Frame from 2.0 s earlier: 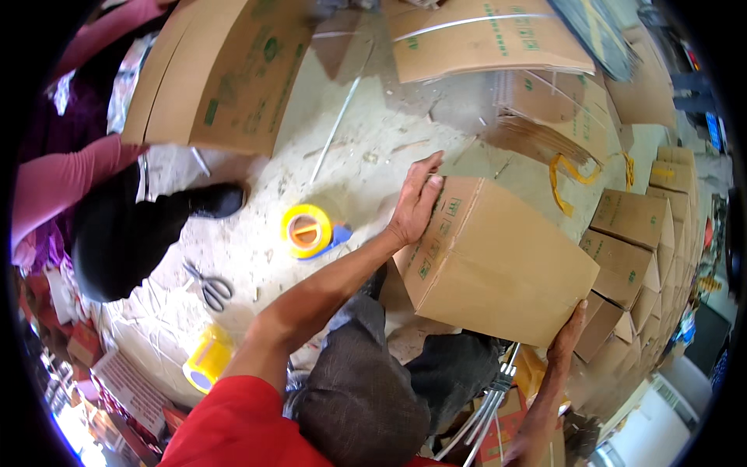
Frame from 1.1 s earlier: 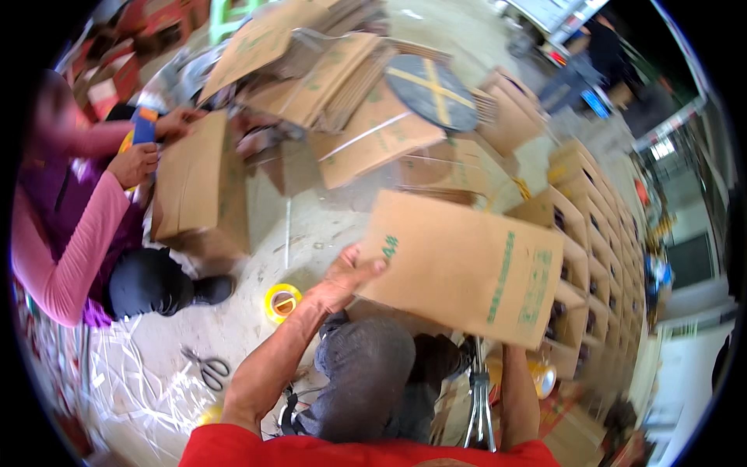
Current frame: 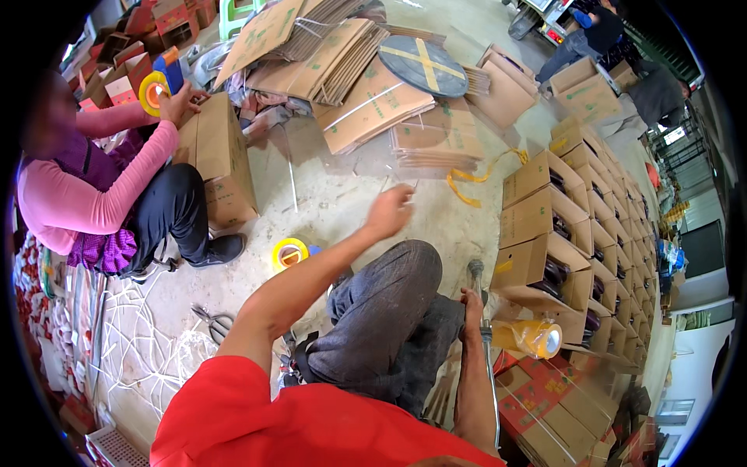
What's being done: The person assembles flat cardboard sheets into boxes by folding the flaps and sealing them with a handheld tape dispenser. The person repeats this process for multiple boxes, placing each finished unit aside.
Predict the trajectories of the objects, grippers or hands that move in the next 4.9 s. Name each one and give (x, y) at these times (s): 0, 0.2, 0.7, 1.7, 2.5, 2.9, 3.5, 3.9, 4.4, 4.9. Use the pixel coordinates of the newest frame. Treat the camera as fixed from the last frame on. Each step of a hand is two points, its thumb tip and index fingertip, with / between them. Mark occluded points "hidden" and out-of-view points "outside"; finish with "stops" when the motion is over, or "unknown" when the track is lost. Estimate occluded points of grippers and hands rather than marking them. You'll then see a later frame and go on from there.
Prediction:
bundle of flattened cardboard boxes: (371, 105) (371, 105) (371, 105) (377, 104) (363, 128) (362, 143) (346, 160) stops
black-handled scissors: (214, 321) (214, 321) (214, 321) (214, 321) (214, 321) (214, 321) (214, 321) (214, 321) (217, 338) (334, 226)
left hand: (413, 210)/(413, 195) (356, 226)/(354, 218) (357, 174)/(355, 177) (356, 128)/(363, 131) (343, 189)/(342, 193) (337, 218)/(342, 218) (324, 278)/(322, 275) (224, 348)/(208, 352) (230, 340)/(218, 340) (345, 240)/(343, 229)
right hand: (469, 291)/(460, 290) (464, 288)/(455, 289) (470, 318)/(466, 317) (467, 318)/(463, 320) (464, 314)/(460, 316) (464, 311)/(459, 315) (468, 307)/(463, 313) (453, 296)/(448, 302) (456, 300)/(448, 304) (459, 302)/(451, 303)

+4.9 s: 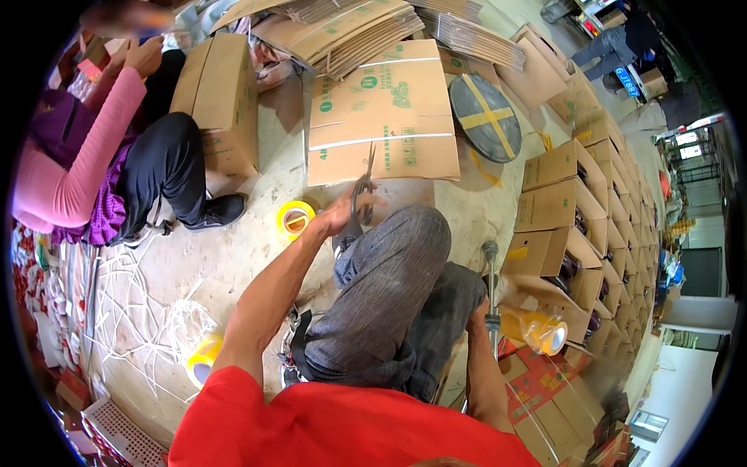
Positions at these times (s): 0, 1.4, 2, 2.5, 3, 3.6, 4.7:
black-handled scissors: (365, 187) (380, 169) (388, 169) (387, 173) (389, 172) (392, 172) (395, 165)
left hand: (375, 204)/(373, 191) (395, 179)/(393, 179) (402, 179)/(398, 177) (400, 182)/(396, 178) (403, 183)/(399, 178) (403, 179)/(400, 177) (391, 177)/(384, 179)

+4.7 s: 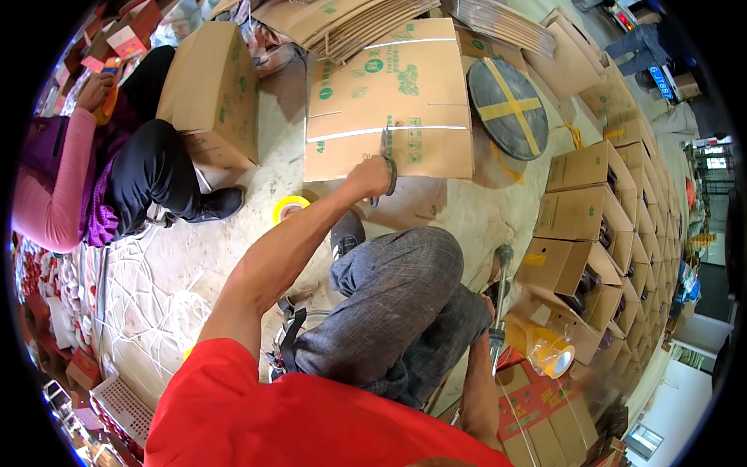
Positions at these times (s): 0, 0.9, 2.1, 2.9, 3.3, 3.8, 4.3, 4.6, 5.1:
black-handled scissors: (386, 163) (376, 155) (380, 69) (396, 72) (267, 252) (225, 304) (231, 298) (230, 305) (230, 305)
single flat cardboard box with green print: hidden hidden hidden hidden hidden (373, 113) (383, 108) (367, 110) (430, 131)
left hand: (381, 178)/(375, 179) (372, 170)/(367, 166) (372, 90)/(368, 87) (381, 92)/(381, 80) (278, 262)/(267, 247) (235, 309)/(221, 304) (242, 312)/(227, 299) (270, 282)/(260, 268) (299, 250)/(296, 236)
right hand: (473, 299)/(474, 295) (464, 295)/(467, 291) (473, 301)/(468, 298) (475, 302)/(467, 300) (472, 291)/(468, 287) (452, 177)/(461, 174) (452, 165)/(457, 168) (428, 163)/(426, 169) (548, 188)/(534, 187)

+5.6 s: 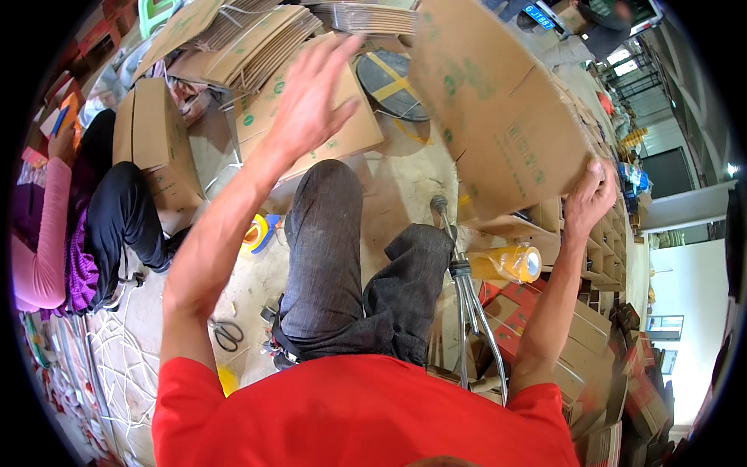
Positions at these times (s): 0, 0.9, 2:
single flat cardboard box with green print: (496, 117) (395, 182) (400, 194)
left hand: (354, 97)/(358, 45) (365, 159)/(365, 149) (358, 169)/(343, 179)
right hand: (596, 160)/(590, 161) (517, 206)/(509, 216) (476, 195)/(471, 192)

